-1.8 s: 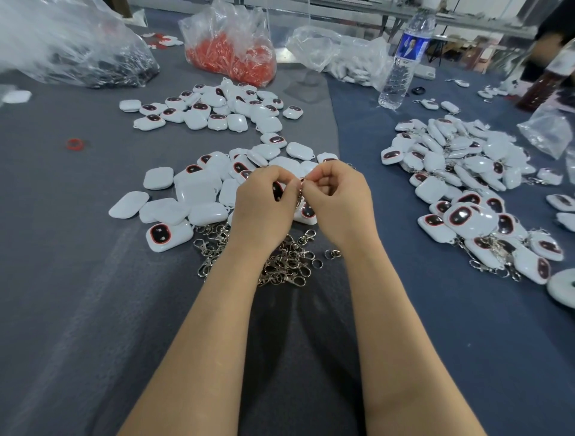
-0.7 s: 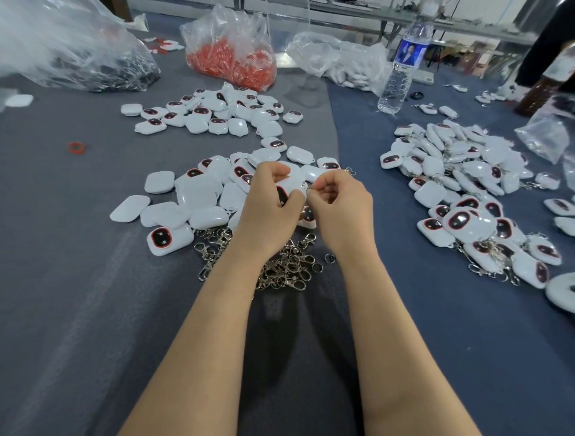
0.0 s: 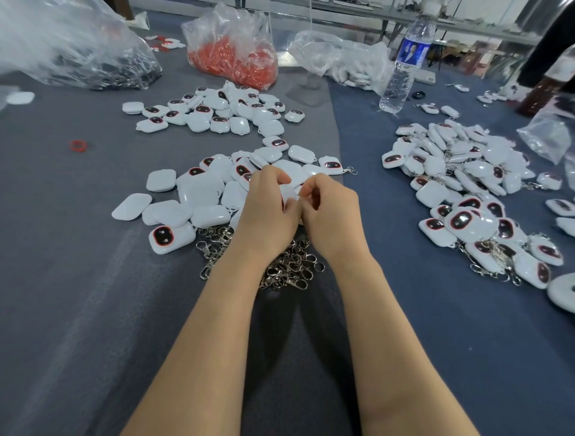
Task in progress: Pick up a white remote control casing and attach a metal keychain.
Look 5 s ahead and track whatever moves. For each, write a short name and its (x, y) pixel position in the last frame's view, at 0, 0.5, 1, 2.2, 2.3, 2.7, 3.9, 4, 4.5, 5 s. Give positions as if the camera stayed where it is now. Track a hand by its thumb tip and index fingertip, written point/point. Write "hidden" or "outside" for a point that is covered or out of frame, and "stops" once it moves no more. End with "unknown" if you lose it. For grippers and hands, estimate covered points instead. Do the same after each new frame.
white remote control casing: (286, 195) (284, 188) (285, 184) (271, 176) (276, 172) (277, 175) (262, 164) (270, 164) (283, 167) (269, 169)
metal keychain clasp: (300, 199) (302, 177) (305, 182) (296, 181) (297, 184) (298, 180) (291, 180) (293, 181) (302, 182) (295, 181)
left hand: (289, 197)/(288, 176) (285, 180)/(291, 170) (289, 173)/(295, 170) (275, 170)/(273, 158) (281, 167)/(281, 140) (277, 169)/(281, 163) (269, 162)/(269, 129) (275, 161)/(278, 128) (289, 164)/(295, 138) (274, 167)/(278, 142)
right hand: (305, 197)/(300, 197) (303, 178)/(302, 165) (312, 168)/(305, 173) (297, 177)/(296, 184) (298, 181)/(299, 191) (295, 181)/(297, 175) (291, 181)/(289, 183) (293, 180)/(291, 183) (300, 178)/(300, 185) (294, 182)/(288, 183)

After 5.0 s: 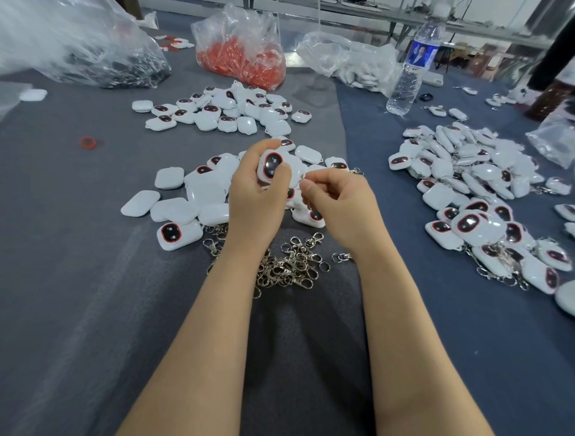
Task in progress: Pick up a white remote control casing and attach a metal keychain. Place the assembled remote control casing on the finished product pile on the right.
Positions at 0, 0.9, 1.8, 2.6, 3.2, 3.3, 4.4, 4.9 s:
white remote control casing: (279, 168) (410, 189) (504, 220) (493, 222) stops
metal keychain clasp: (303, 181) (412, 205) hidden hidden hidden hidden hidden hidden
white remote control casing: hidden (289, 197) (289, 197) (274, 187) (263, 181) (258, 178) (293, 187) (292, 184)
metal keychain clasp: (314, 241) (314, 241) (314, 241) (314, 241) (315, 239) (314, 237) (321, 186) (320, 190)
white remote control casing: (309, 216) (309, 216) (309, 216) (307, 207) (297, 217) (297, 217) hidden hidden
left hand: (282, 167)/(287, 142) (406, 186)/(388, 171) (453, 206)/(447, 194) (278, 165)/(279, 158) (256, 171)/(260, 169) (256, 171)/(260, 172) (319, 184)/(320, 188) (314, 180)/(316, 183)
right hand: (302, 181)/(296, 183) (414, 188)/(406, 188) (489, 218)/(496, 204) (309, 195)/(315, 205) (301, 245)/(310, 218) (303, 239)/(312, 220) (326, 179)/(317, 178) (324, 182)/(321, 182)

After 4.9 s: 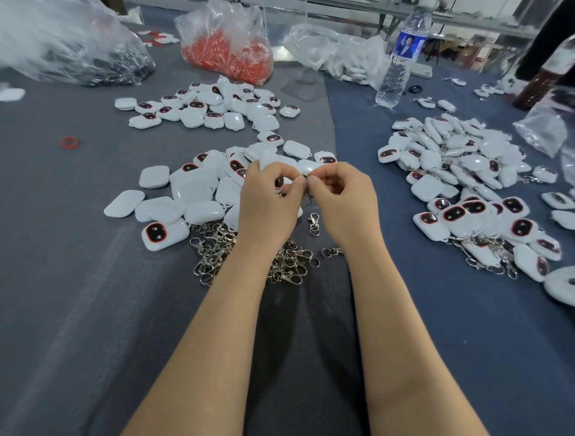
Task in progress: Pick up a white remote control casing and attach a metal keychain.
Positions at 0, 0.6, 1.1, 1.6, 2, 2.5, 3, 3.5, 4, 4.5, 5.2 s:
white remote control casing: (279, 180) (280, 178) (283, 175) (283, 174) (283, 174) (297, 182) (299, 186) (295, 187) (286, 181) (284, 184) (279, 184)
metal keychain clasp: (306, 184) (306, 179) (310, 178) (309, 178) (306, 181) (322, 182) (319, 183) (312, 185) (309, 178) (304, 189) (297, 170)
left hand: (301, 175)/(303, 178) (300, 174)/(306, 177) (305, 179)/(308, 182) (302, 179)/(304, 184) (296, 177)/(299, 179) (308, 177)/(292, 157) (310, 183)/(307, 172) (301, 183)/(301, 171) (294, 180)/(298, 170) (284, 180)/(285, 177) (285, 177)/(295, 183)
right hand: (311, 177)/(308, 176) (307, 181)/(308, 176) (315, 180)/(315, 174) (313, 179)/(313, 174) (304, 188)/(309, 183) (329, 185)/(327, 179) (324, 186)/(319, 183) (319, 187)/(312, 184) (311, 181)/(308, 171) (305, 177)/(303, 188) (297, 173)/(295, 171)

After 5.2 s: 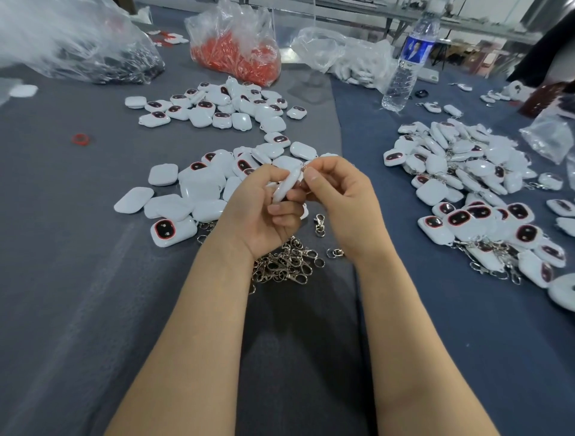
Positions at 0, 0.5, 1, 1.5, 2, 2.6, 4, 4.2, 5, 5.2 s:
white remote control casing: (287, 184) (295, 181) (288, 184) (286, 176) (294, 174) (284, 179) (285, 180) (328, 181) (492, 201) (489, 200)
metal keychain clasp: (305, 171) (313, 187) (305, 178) (310, 188) (318, 194) (304, 187) (313, 180) hidden hidden hidden
left hand: (292, 177)/(302, 184) (301, 178)/(300, 168) (288, 172)/(297, 174) (293, 170)/(293, 161) (301, 170)/(304, 156) (282, 171)/(285, 164) (291, 173)/(280, 161) (324, 167)/(326, 156) (466, 197)/(477, 186) (459, 184)/(468, 180)
right hand: (305, 174)/(303, 172) (311, 188)/(308, 194) (304, 180)/(303, 175) (311, 173)/(308, 179) (314, 180)/(307, 184) (311, 175)/(307, 171) (316, 177)/(313, 172) (344, 178)/(332, 184) (486, 211)/(493, 208) (486, 206)/(500, 200)

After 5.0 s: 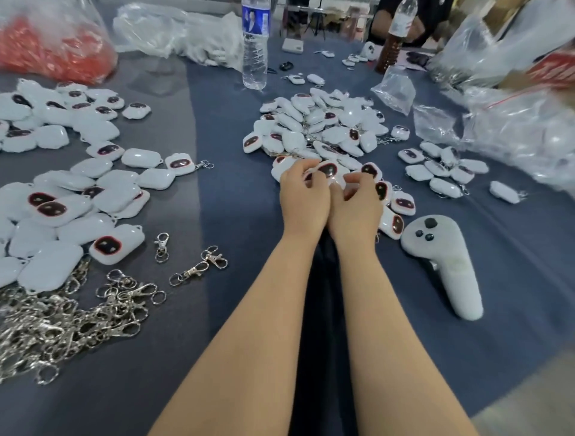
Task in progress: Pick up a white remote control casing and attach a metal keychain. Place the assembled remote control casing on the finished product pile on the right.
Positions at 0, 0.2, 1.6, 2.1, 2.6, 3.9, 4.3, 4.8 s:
white remote control casing: (327, 173) (327, 173) (287, 194) stops
white remote control casing: (117, 244) (117, 244) (78, 208) (78, 208) (99, 221) stops
metal keychain clasp: (162, 247) (162, 247) (149, 240) (144, 219) (122, 194) (107, 211) (112, 206) (116, 206)
left hand: (314, 171)/(322, 158) (305, 161)/(312, 154) (61, 194)/(54, 194) (85, 204)/(60, 203) (122, 209)/(120, 203) (100, 200)/(113, 211) (110, 205)/(113, 205) (102, 204)/(108, 207)
right hand: (336, 181)/(344, 175) (336, 176)/(347, 167) (116, 243)/(154, 237) (165, 218)/(151, 208) (133, 198)/(127, 184) (117, 203)/(103, 203) (123, 197)/(109, 199) (130, 202)/(116, 197)

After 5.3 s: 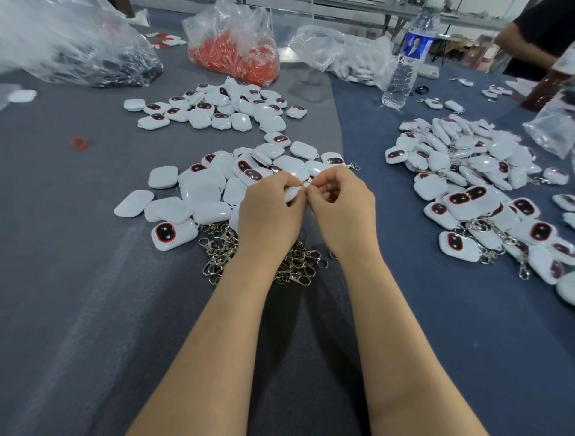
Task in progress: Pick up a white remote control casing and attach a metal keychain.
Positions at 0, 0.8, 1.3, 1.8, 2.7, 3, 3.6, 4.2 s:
metal keychain clasp: (307, 183) (306, 186) (306, 188) (302, 188) (300, 191) (298, 191) (308, 199) (313, 198)
left hand: (303, 182)/(303, 184) (300, 185)/(300, 187) (299, 183)/(299, 190) (298, 184)/(296, 188) (298, 186)/(294, 190) (292, 189)/(292, 192) (301, 189)/(301, 192) (308, 186)/(303, 180)
right hand: (311, 187)/(310, 185) (310, 190)/(308, 189) (312, 189)/(315, 168) (307, 190)/(304, 189) (305, 195)/(301, 192) (301, 196)/(300, 192) (311, 192)/(313, 190) (320, 183)/(318, 181)

